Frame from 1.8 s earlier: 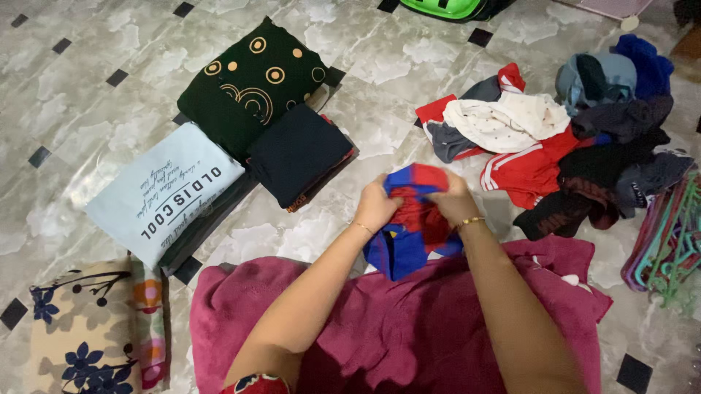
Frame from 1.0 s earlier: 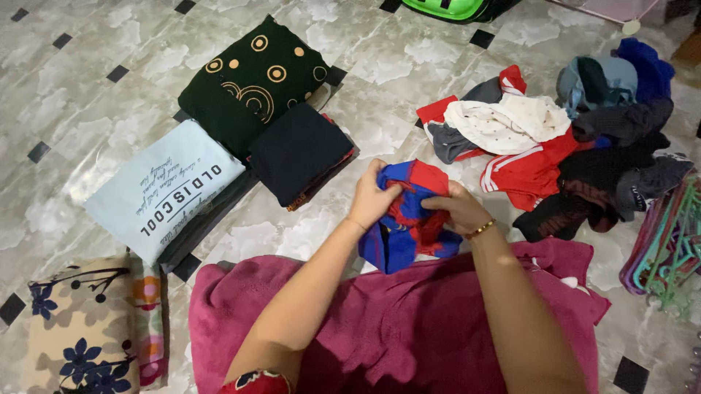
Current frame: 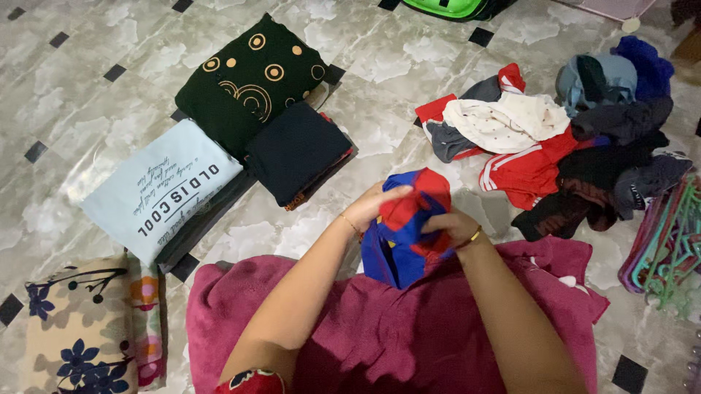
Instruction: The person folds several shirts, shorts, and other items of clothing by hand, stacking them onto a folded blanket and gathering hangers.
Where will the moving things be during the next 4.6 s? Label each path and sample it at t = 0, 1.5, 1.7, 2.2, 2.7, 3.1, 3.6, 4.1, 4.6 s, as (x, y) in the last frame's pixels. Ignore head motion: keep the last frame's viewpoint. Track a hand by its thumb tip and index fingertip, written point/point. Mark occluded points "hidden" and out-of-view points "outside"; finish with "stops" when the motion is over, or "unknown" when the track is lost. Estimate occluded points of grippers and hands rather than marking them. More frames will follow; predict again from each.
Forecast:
red and blue Spider-Man shirt: (407, 224) (415, 195) (425, 195) (412, 205) (400, 214) (401, 212) (403, 213) (409, 222) (398, 215)
left hand: (405, 190)/(414, 189) (325, 179)/(310, 186) (407, 207)/(384, 138) (400, 180)/(405, 164) (404, 186)/(410, 180) (389, 184)/(384, 169) (393, 190)/(394, 177) (422, 201)/(431, 194) (401, 184)/(408, 182)
right hand: (430, 229)/(412, 203) (449, 197)/(464, 190) (446, 183)/(442, 162) (464, 172)/(461, 163) (423, 212)/(424, 193) (425, 202)/(422, 175) (427, 191)/(428, 170) (431, 183)/(440, 172) (422, 196)/(432, 176)

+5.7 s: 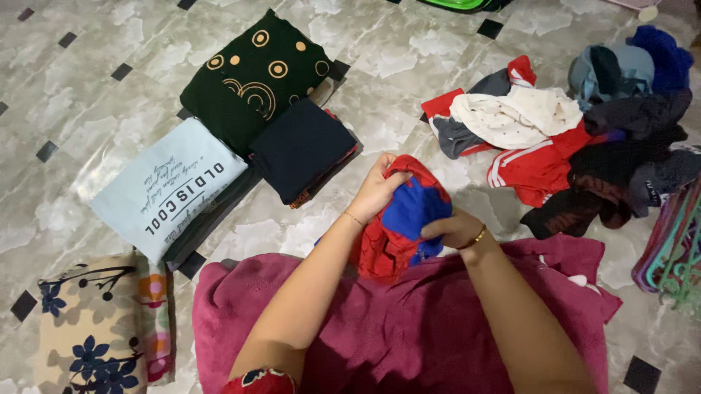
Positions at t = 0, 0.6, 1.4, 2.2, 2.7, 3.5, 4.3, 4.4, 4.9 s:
red and blue Spider-Man shirt: (405, 217) (412, 207) (428, 188) (385, 182) (446, 180) (408, 211) (420, 184) (428, 164) (441, 192)
left hand: (408, 174)/(405, 167) (381, 158)/(385, 160) (302, 129)/(295, 131) (434, 209)/(447, 181) (391, 232)/(372, 207) (367, 232)/(358, 200) (351, 165)/(349, 149) (358, 153)/(352, 117) (328, 155)/(320, 125)
right hand: (423, 236)/(405, 217) (445, 207)/(427, 189) (469, 174)/(466, 167) (433, 198)/(432, 187) (565, 176)/(616, 182) (447, 214)/(445, 206) (516, 134)/(516, 116) (546, 107)/(550, 78) (561, 137)/(559, 117)

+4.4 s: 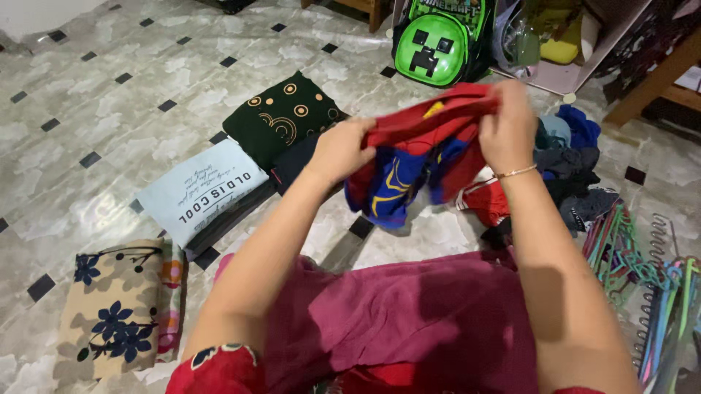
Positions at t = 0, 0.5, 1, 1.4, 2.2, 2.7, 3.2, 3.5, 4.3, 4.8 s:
red and blue Spider-Man shirt: (414, 151) (422, 176) (444, 179) (462, 187) (416, 209) (412, 193) (412, 193) (409, 197) (413, 183) (439, 192)
left hand: (369, 139)/(366, 115) (349, 140)/(347, 117) (371, 137)/(370, 132) (398, 212)/(394, 195) (349, 245)/(345, 245) (341, 203)/(339, 205) (335, 201)/(334, 204) (340, 207)/(332, 211) (331, 179)/(338, 180) (332, 174)/(335, 175)
right hand: (486, 118)/(486, 100) (502, 146)/(499, 134) (551, 138)/(550, 130) (506, 89)/(501, 73) (450, 248)/(472, 259) (463, 224)/(469, 222) (472, 205)/(470, 207) (451, 214)/(455, 212) (505, 186)/(501, 186) (539, 181)/(543, 171)

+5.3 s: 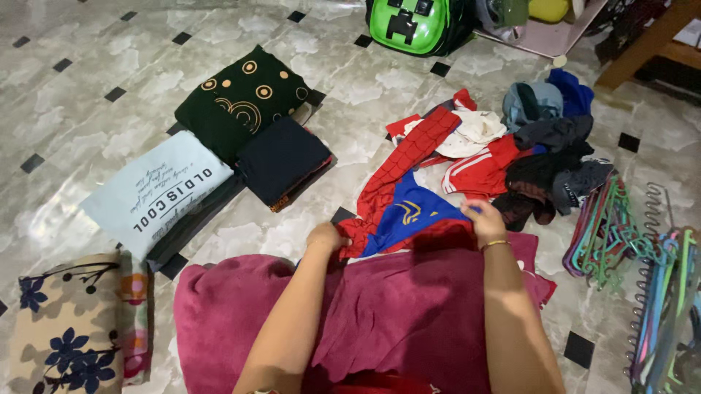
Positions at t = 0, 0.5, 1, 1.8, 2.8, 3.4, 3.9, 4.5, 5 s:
red and blue Spider-Man shirt: (407, 213) (407, 215) (403, 208) (403, 203) (402, 204) (399, 202) (401, 205) (388, 197) (388, 197)
left hand: (350, 240)/(331, 230) (333, 244)/(329, 241) (321, 205)/(315, 211) (325, 206)/(313, 203) (326, 210)/(316, 204) (311, 202)/(305, 199) (314, 199)/(300, 193) (412, 231)/(410, 203) (408, 222)/(388, 190)
right hand: (461, 208)/(463, 204) (469, 206)/(467, 202) (523, 188)/(472, 190) (505, 198)/(465, 177) (484, 212)/(476, 180) (502, 200)/(496, 171) (522, 198)/(512, 165) (418, 214)/(437, 178) (408, 220)/(430, 180)

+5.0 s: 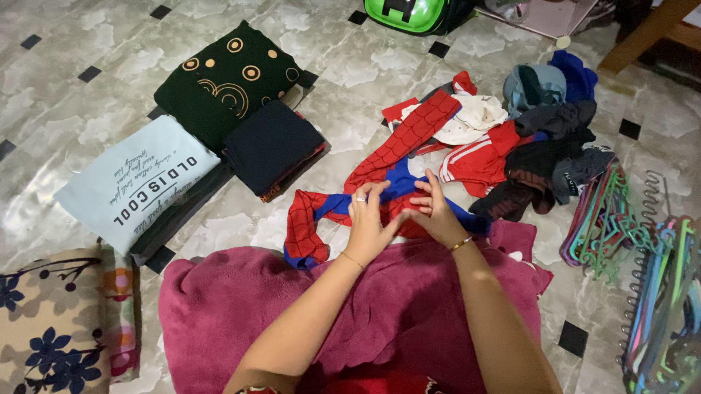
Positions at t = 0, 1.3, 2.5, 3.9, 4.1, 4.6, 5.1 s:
red and blue Spider-Man shirt: (394, 195) (394, 195) (385, 203) (437, 171) (438, 160) (450, 74) (419, 164)
left hand: (407, 215)/(387, 181) (394, 246)/(400, 193) (325, 192)/(333, 200) (259, 114)/(267, 121) (251, 94)/(267, 105) (291, 9)/(299, 26) (330, 183)/(326, 186)
right hand: (405, 212)/(430, 170) (392, 242)/(383, 214) (427, 188)/(433, 197) (577, 126)/(582, 92) (628, 104)/(643, 77) (605, 45)/(616, 38) (505, 216)/(505, 211)

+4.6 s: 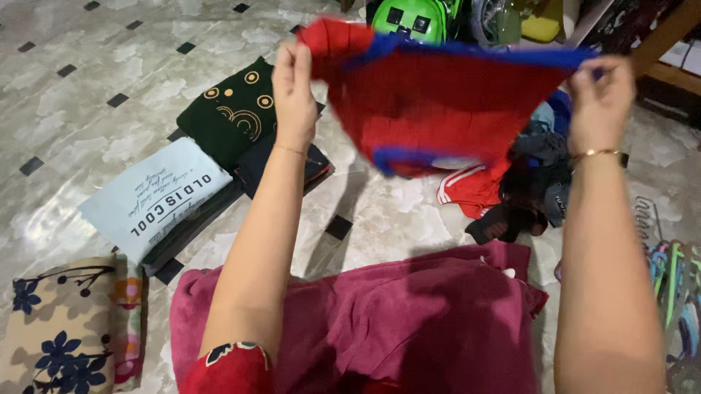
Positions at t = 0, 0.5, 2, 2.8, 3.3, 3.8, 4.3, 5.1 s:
red and blue Spider-Man shirt: (438, 104) (415, 183) (422, 183) (404, 198) (401, 195) (413, 199) (418, 192) (408, 208)
left hand: (305, 51)/(311, 64) (335, 201)/(331, 204) (340, 203)/(337, 206) (350, 223)/(336, 214) (348, 220)/(338, 211) (345, 238)/(340, 227) (360, 163)/(350, 154) (336, 184)/(337, 184)
right hand: (576, 81)/(584, 75) (499, 234)/(499, 230) (482, 231)/(501, 202) (396, 160)/(403, 144) (393, 144)/(394, 142) (486, 205)/(480, 200) (468, 166)/(488, 147) (485, 202)/(478, 193)

